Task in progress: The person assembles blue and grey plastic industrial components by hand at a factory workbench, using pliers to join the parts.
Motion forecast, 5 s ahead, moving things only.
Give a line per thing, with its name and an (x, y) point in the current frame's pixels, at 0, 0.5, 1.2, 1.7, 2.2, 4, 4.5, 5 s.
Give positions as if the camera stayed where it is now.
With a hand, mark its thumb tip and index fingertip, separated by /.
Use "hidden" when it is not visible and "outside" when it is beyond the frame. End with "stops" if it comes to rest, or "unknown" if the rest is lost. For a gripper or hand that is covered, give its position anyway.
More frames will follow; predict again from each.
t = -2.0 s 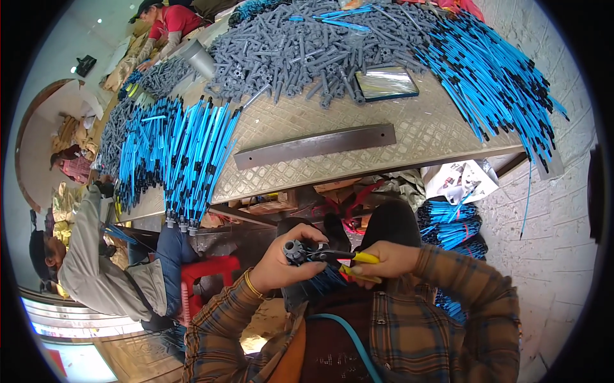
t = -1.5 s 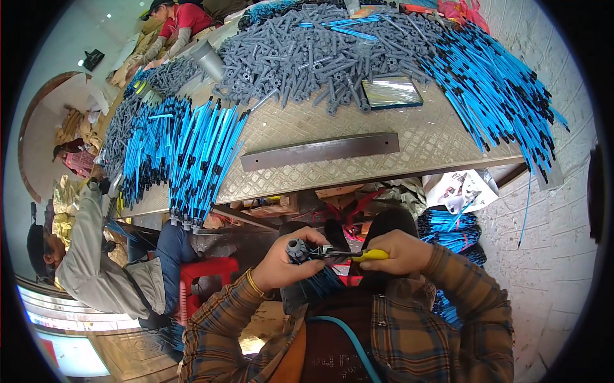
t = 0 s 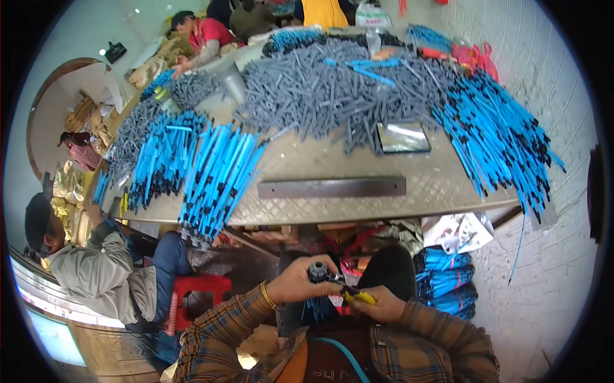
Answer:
yellow-handled pliers: (355, 294) (367, 295) (369, 303) (368, 287) (374, 296) (371, 298) (372, 295) (358, 287)
left hand: (338, 292)/(338, 276) (338, 300)/(345, 281) (340, 295)/(345, 274) (339, 284)/(341, 264) (343, 292)/(349, 268) (340, 305)/(350, 284) (338, 303)/(339, 288) (328, 290)/(329, 268)
right hand: (352, 307)/(351, 307) (378, 309)/(361, 299) (382, 317)/(365, 314) (391, 307)/(372, 288) (388, 309)/(380, 319) (384, 307)/(381, 313) (378, 306)/(380, 308) (368, 301)/(372, 284)

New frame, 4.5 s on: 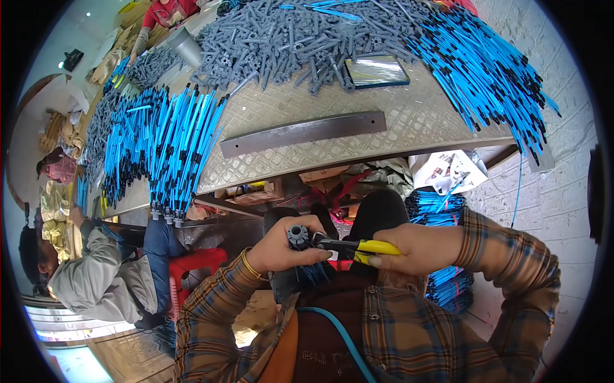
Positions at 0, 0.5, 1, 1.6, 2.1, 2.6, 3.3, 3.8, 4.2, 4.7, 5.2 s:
yellow-handled pliers: (361, 249) (345, 240) (344, 233) (411, 186) (427, 116) stops
bundle of blue ribs with grey hub: (309, 262) (303, 255) (300, 249) (287, 251) (282, 226) (318, 257) (316, 287) (315, 281) (319, 289) (318, 301) (324, 293)
left hand: (325, 261)/(325, 244) (311, 248)/(310, 222) (309, 247)/(310, 219) (291, 235)/(292, 215) (189, 195)/(197, 185) (271, 233)/(286, 231) (307, 287)/(310, 289) (304, 273)/(308, 276) (309, 289)/(313, 285) (299, 308)/(304, 303) (309, 301)/(312, 293)
right hand: (370, 261)/(373, 262) (358, 256)/(362, 236) (354, 253)/(359, 245) (416, 208)/(420, 188) (374, 207)/(366, 163) (324, 265)/(302, 243) (335, 299)/(302, 257) (348, 297)/(319, 240) (322, 300)/(311, 270) (329, 305)/(326, 285) (323, 299)/(318, 281)

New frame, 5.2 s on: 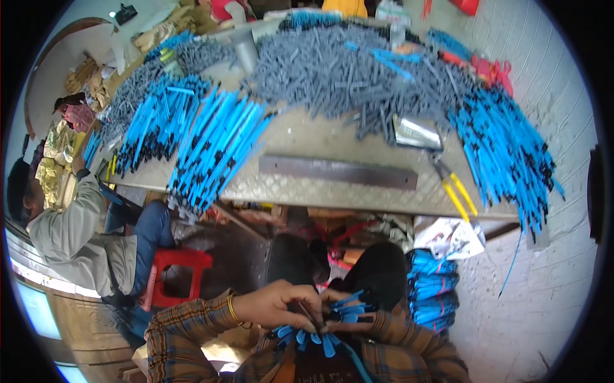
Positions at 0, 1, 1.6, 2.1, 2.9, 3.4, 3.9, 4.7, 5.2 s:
bundle of blue ribs with grey hub: (324, 324) (351, 296) (324, 314) (315, 330) (319, 329) (325, 329) stops
grey plastic notched tube: hidden (298, 93) (322, 285) (317, 317) stops
left hand: (312, 328)/(316, 322) (303, 104)/(301, 102) (313, 291)/(326, 281) (309, 318)/(319, 309) (299, 330)/(318, 311) (319, 331)/(325, 310) stops
right hand: (319, 329)/(316, 311) (336, 311)/(319, 294) (326, 323)/(330, 309) (312, 333)/(322, 316) (317, 331)/(325, 311) (321, 332)/(319, 309) (331, 327)/(321, 310) (334, 322)/(326, 313) (324, 323)/(323, 310)

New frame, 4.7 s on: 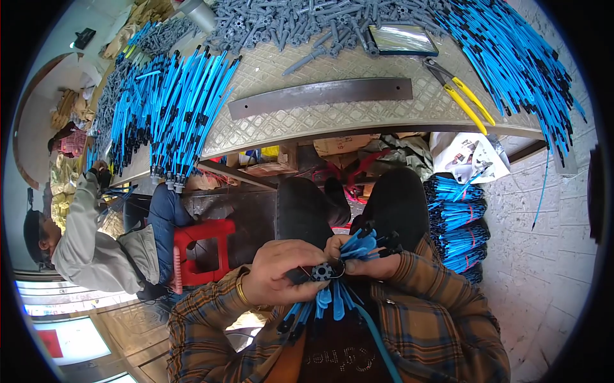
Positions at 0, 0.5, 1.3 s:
bundle of blue ribs with grey hub: (336, 282) (335, 282) (334, 300)
grey plastic notched tube: (321, 272) (320, 271) (330, 294)
left hand: (321, 284)/(324, 263) (320, 283)/(322, 261) (320, 305)/(318, 280)
right hand: (341, 271)/(333, 261) (331, 274)/(331, 259) (337, 298)/(324, 277)

